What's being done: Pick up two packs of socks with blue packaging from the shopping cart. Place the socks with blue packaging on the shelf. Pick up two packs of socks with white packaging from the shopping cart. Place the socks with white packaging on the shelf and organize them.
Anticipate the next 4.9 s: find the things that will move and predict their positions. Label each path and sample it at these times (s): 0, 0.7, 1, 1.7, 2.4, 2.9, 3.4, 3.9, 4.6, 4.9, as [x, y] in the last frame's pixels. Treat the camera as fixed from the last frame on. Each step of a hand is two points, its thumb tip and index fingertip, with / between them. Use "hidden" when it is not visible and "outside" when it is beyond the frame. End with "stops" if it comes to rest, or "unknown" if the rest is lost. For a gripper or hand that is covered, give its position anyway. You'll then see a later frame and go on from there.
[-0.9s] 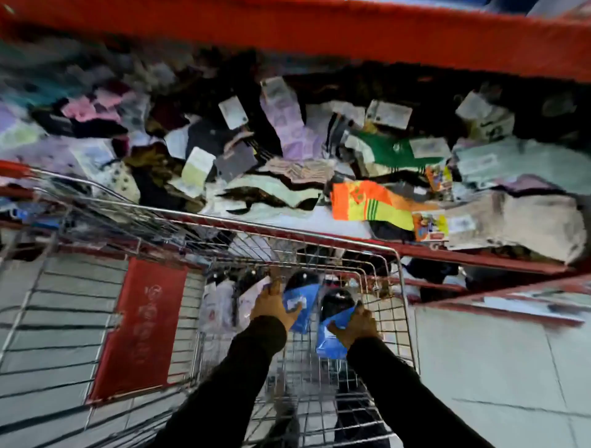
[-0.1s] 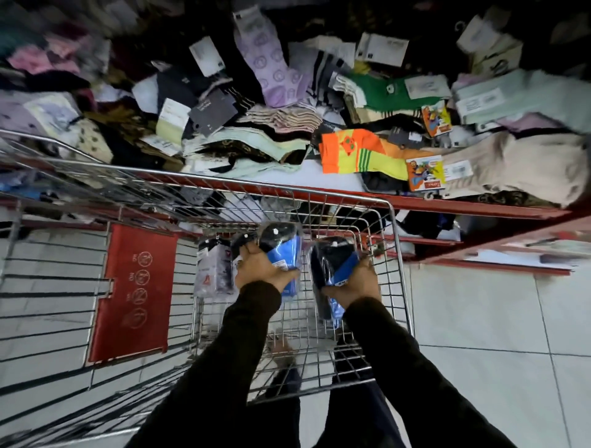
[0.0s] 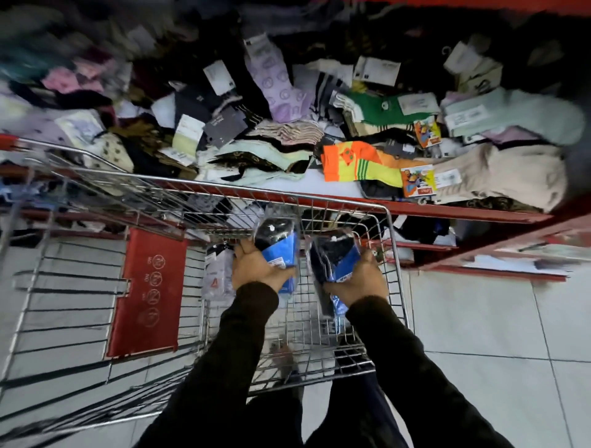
blue sock pack: [278, 252] outside outside outside stops
blue sock pack: [334, 271] outside outside outside stops
white Reebok sock pack with price sticker: [218, 272] hidden hidden hidden [220, 264] [229, 273] [202, 223] [54, 15] outside outside
white Reebok sock pack: hidden hidden hidden hidden [253, 260] [275, 261] [276, 237] outside outside outside
left hand: [299, 267]/[250, 244] outside outside [277, 100]/[256, 56] [229, 275]/[214, 268] [242, 280]/[218, 276] [228, 243]/[186, 230] [147, 83]/[13, 25] outside outside
right hand: [321, 284]/[362, 255] outside outside [323, 124]/[372, 63] [240, 276]/[260, 256] [266, 285]/[288, 254] [266, 261]/[298, 217] [265, 110]/outside outside outside

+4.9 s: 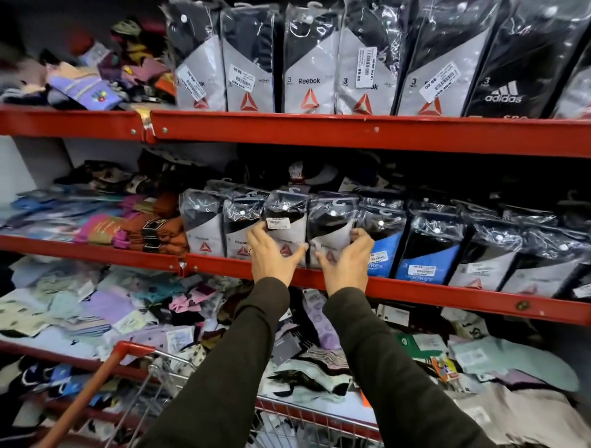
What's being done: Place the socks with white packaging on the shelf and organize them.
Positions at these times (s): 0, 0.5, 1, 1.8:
left hand: [307, 245]/[266, 226] [291, 258]/[267, 212] [285, 244]/[300, 199] [377, 251]/[377, 183]
right hand: [317, 252]/[352, 234] [336, 250]/[359, 214] [331, 230]/[322, 199] [405, 245]/[427, 190]

